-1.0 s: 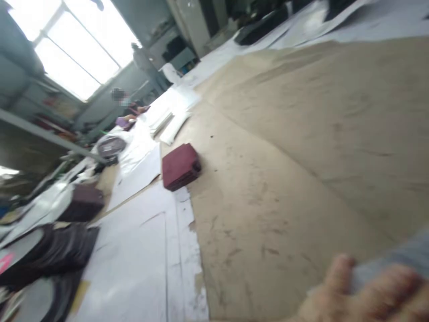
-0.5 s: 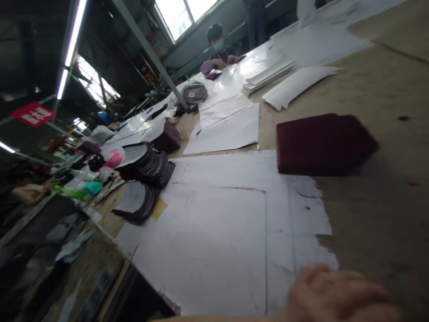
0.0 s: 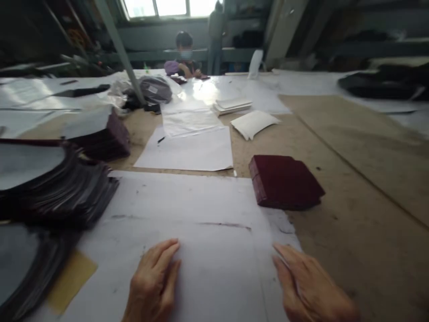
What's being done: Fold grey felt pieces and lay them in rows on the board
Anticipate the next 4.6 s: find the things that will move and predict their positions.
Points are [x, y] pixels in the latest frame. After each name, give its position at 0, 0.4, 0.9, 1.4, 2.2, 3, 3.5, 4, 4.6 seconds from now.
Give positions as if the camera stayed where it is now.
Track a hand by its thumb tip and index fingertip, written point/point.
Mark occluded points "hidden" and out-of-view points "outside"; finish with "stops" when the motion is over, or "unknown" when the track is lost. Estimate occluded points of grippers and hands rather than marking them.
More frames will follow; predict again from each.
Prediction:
left hand: [177, 262]/[182, 245] [210, 199]/[207, 202] stops

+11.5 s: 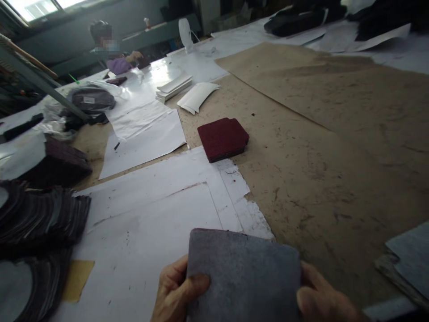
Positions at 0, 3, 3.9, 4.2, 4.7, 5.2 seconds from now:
stack of grey felt pieces with maroon backing: [243, 277] [230, 253] [228, 284] [245, 280] [233, 239] [232, 265]
left hand: [207, 277]/[211, 261] [208, 241]/[207, 223] [207, 254]/[209, 245] unknown
right hand: [300, 274]/[260, 249] [246, 253]/[239, 223] [246, 279]/[247, 249] [260, 259]/[252, 227] [245, 263]/[243, 231] [248, 258]/[242, 237]

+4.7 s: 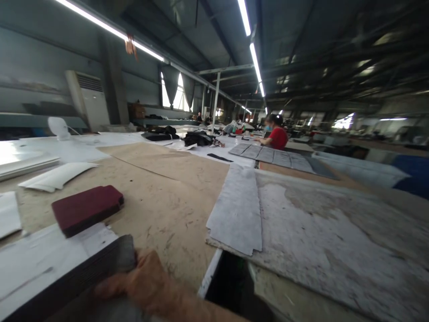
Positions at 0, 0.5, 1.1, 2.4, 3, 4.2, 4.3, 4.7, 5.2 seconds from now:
stack of grey felt pieces with maroon backing: [74, 286] outside outside outside outside outside outside outside outside
right hand: [85, 299]/[98, 275] [90, 289]/[95, 279] [87, 291]/[97, 269] [62, 298]/[78, 273] outside/[20, 294] [73, 255]/[86, 251] [64, 259]/[75, 257] [31, 310]/[40, 280] outside/[25, 304]

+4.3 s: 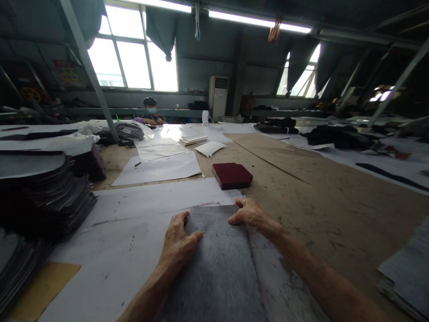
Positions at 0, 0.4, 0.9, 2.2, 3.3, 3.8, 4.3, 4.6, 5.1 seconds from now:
stack of grey felt pieces with maroon backing: [216, 264] [215, 261] [217, 261] [218, 262] [215, 264] [218, 265] [218, 260] [218, 243] [223, 243]
left hand: [198, 230]/[189, 212] [200, 229]/[184, 207] [201, 225]/[199, 215] [203, 228]/[200, 221] [200, 238]/[199, 215] [201, 235]/[184, 204] [196, 225]/[194, 217] [198, 228]/[196, 227] [201, 232]/[198, 232]
right hand: [228, 206]/[229, 208] [230, 227]/[229, 212] [230, 231]/[229, 221] [229, 224]/[231, 217] [225, 234]/[229, 214] [231, 231]/[234, 222] [237, 235]/[232, 225] [235, 223]/[222, 218] [233, 234]/[224, 231]

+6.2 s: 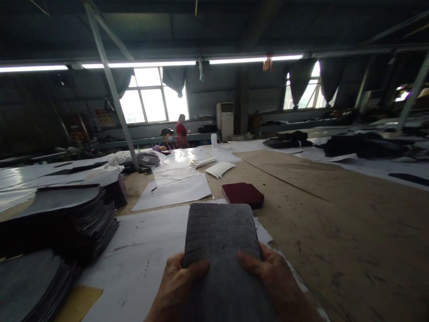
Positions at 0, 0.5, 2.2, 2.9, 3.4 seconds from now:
stack of grey felt pieces with maroon backing: [223, 264] [225, 266] outside outside outside
left hand: [211, 259]/[210, 260] [204, 253]/[208, 251] outside outside outside

